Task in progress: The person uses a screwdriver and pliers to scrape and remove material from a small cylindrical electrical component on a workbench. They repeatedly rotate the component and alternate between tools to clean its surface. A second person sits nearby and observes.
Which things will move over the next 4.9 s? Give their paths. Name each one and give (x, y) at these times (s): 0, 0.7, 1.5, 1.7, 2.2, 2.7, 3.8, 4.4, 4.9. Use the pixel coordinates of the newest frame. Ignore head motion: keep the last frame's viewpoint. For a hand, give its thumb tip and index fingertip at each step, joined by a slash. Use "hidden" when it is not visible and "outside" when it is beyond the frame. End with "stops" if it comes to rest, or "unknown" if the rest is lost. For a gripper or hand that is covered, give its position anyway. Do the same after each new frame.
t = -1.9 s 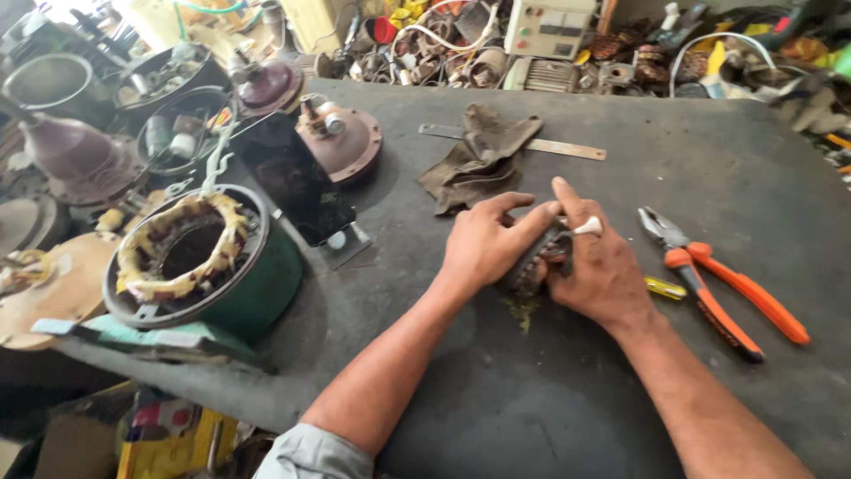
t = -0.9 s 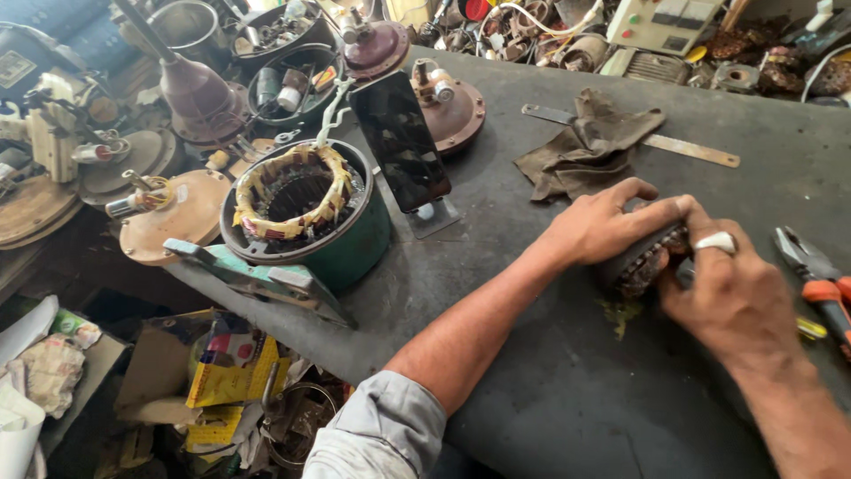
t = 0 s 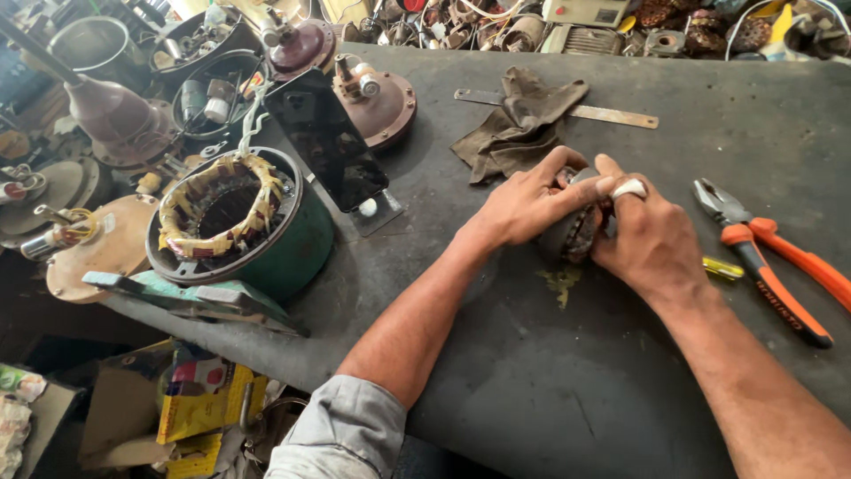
small copper-wound motor stator: (574, 221) (569, 229) (553, 218) (553, 217) (559, 218) (546, 199) (564, 212) (537, 195) (544, 204)
yellow-handled screwdriver: (711, 266) (711, 266) (651, 248) (639, 247) (627, 247) (588, 231) (616, 242) (601, 227) (585, 233)
left hand: (601, 188)/(579, 165) (594, 183)/(589, 178) (549, 169)/(553, 175) (554, 166)/(551, 175) (564, 164)/(560, 170) (527, 152)/(536, 176) (561, 160)/(555, 174) (518, 149)/(525, 172) (534, 151)/(542, 169)
right hand: (590, 219)/(605, 161) (594, 222)/(603, 178) (645, 261)/(629, 241) (627, 258)/(615, 238) (620, 260)/(610, 239) (599, 239)/(589, 207) (613, 252)/(612, 234) (597, 235)/(596, 219) (588, 243)/(589, 226)

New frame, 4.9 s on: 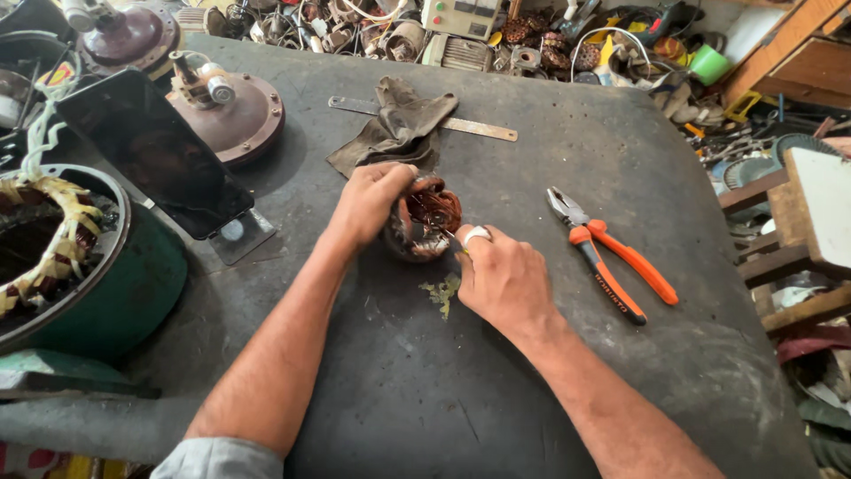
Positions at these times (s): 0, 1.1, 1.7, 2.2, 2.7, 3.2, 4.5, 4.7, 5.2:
small copper-wound motor stator: (424, 218) (465, 235) (446, 255) (438, 255) (442, 255) (445, 253) (455, 239) stops
yellow-handled screwdriver: (460, 247) (555, 230) hidden hidden hidden hidden hidden hidden hidden
left hand: (410, 167)/(420, 184) (456, 196)/(464, 188) (452, 203)/(456, 211) (448, 209)/(461, 213) (454, 215)/(460, 215) (464, 198)/(473, 217) (460, 188)/(457, 199) (463, 195)/(443, 193) (467, 200)/(445, 187)
right hand: (465, 255)/(464, 238) (546, 244)/(545, 234) (469, 262)/(457, 187) (464, 255)/(457, 191) (466, 244)/(459, 196) (468, 250)/(465, 197) (473, 266)/(471, 236) (478, 268)/(473, 240) (475, 276)/(472, 239)

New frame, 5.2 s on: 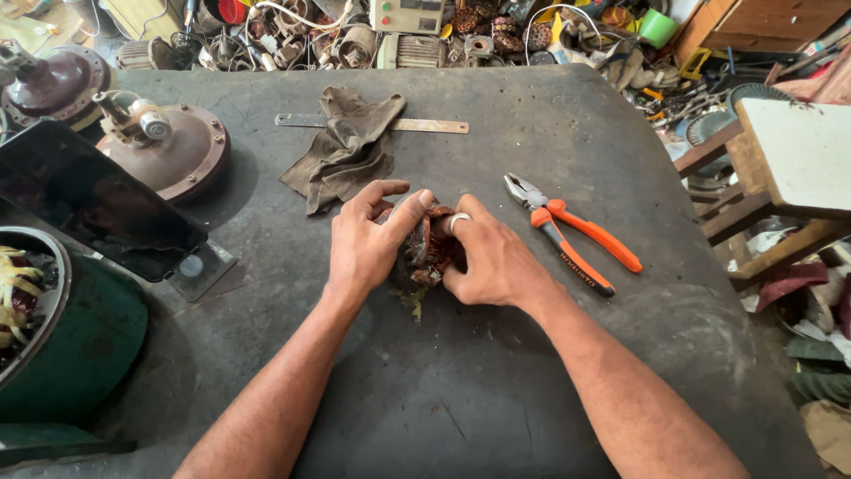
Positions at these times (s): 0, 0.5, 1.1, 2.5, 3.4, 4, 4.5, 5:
small copper-wound motor stator: (424, 243) (421, 241) (426, 235) (402, 210) (409, 238) (410, 238) (413, 242) (419, 242)
yellow-handled screwdriver: hidden hidden (485, 237) (476, 233) (470, 255) (459, 259) stops
left hand: (424, 198)/(403, 188) (420, 197)/(419, 199) (427, 200)/(400, 194) (391, 170)/(381, 190) (408, 190)/(391, 213) (419, 195)/(389, 217) (428, 204)/(398, 218) (443, 212)/(407, 225)
right hand: (446, 272)/(439, 235) (445, 242)/(441, 197) (491, 245)/(492, 216) (465, 237)/(460, 217) (460, 262)/(459, 249) (458, 266)/(460, 258) (457, 271)/(463, 264) (465, 266)/(468, 259)

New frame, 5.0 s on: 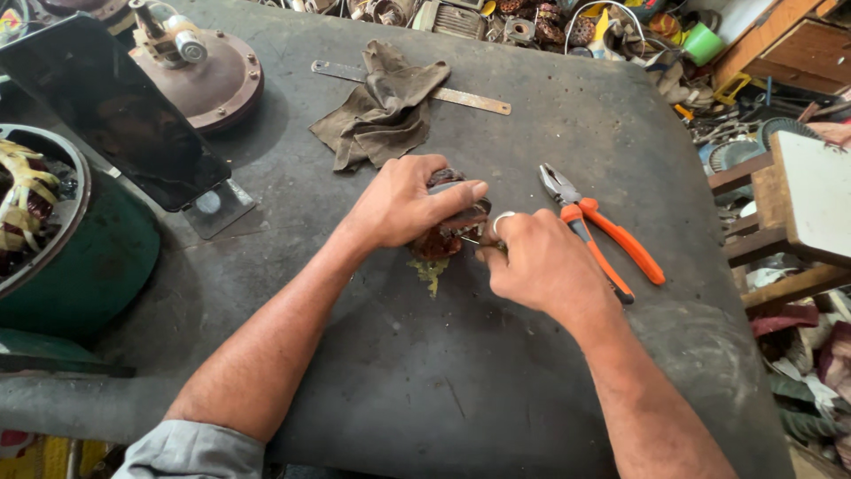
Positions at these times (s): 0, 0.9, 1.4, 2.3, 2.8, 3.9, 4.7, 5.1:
small copper-wound motor stator: (447, 218) (446, 218) (420, 206) (438, 184) (422, 191) (456, 208) (469, 200) (431, 199)
yellow-handled screwdriver: (491, 245) (498, 251) (489, 242) (457, 223) (504, 224) (522, 223) stops
left hand: (480, 191)/(436, 198) (471, 186)/(435, 189) (417, 148)/(421, 173) (455, 166)/(428, 159) (429, 163)/(418, 177) (450, 184)/(443, 181) (473, 187)/(458, 172) (420, 150)/(412, 167)
right hand: (490, 250)/(492, 244) (484, 246)/(490, 261) (483, 226)/(477, 242) (456, 225)/(455, 230) (494, 222)/(500, 206) (419, 257)/(444, 217) (445, 238)/(459, 218) (432, 257)/(448, 217)

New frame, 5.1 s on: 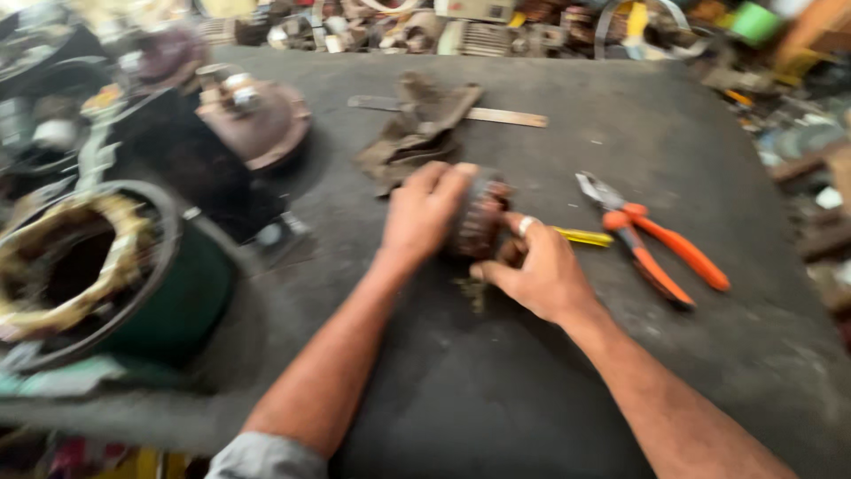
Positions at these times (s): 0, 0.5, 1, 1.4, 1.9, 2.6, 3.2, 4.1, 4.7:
small copper-wound motor stator: (476, 217) (472, 212) (466, 237) (467, 239) (475, 239) (475, 234) (476, 239) (464, 233) (460, 233)
yellow-handled screwdriver: (570, 234) (561, 225) (561, 245) (553, 246) (526, 257) (519, 250) (540, 249) (529, 249) (526, 253)
left hand: (463, 171)/(455, 187) (454, 164)/(453, 176) (472, 176)/(454, 200) (479, 180)/(468, 192) (473, 172)/(466, 183) (479, 173)/(474, 180) (491, 183)/(486, 184) (472, 175)/(473, 186) (464, 180)/(475, 187)
right hand: (481, 274)/(493, 233) (559, 232)/(565, 217) (550, 253)/(541, 235) (544, 256)/(533, 240) (526, 264)/(521, 248) (520, 254)/(518, 244) (530, 250)/(527, 239) (519, 256)/(519, 245) (518, 250)/(511, 251)

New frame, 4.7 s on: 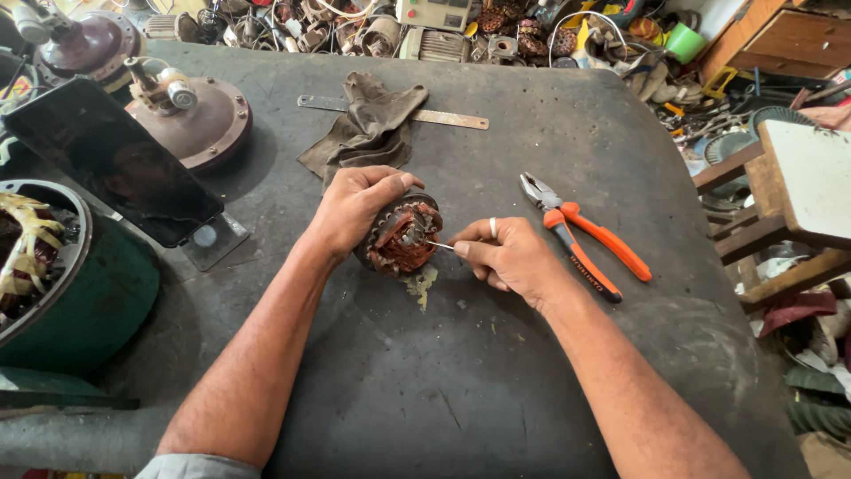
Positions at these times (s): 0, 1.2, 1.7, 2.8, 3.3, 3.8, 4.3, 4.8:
small copper-wound motor stator: (402, 233) (418, 234) (415, 233) (427, 224) (431, 224) (430, 219) (419, 218) (408, 219)
yellow-handled screwdriver: (465, 251) (446, 244) (493, 243) (475, 243) (470, 243) (473, 244) (474, 250) (478, 255)
left hand: (403, 180)/(416, 187) (424, 194)/(432, 192) (406, 180)/(403, 181) (434, 175)/(423, 181) (444, 173)/(443, 179) (440, 163)/(435, 171) (424, 162)/(429, 175) (405, 163)/(424, 173)
right hand: (459, 249)/(453, 251) (438, 247)/(435, 248) (476, 244)/(480, 233) (470, 252)/(468, 237) (470, 251)/(467, 241) (463, 245)/(462, 231) (461, 247)/(463, 234) (465, 241)/(458, 241)

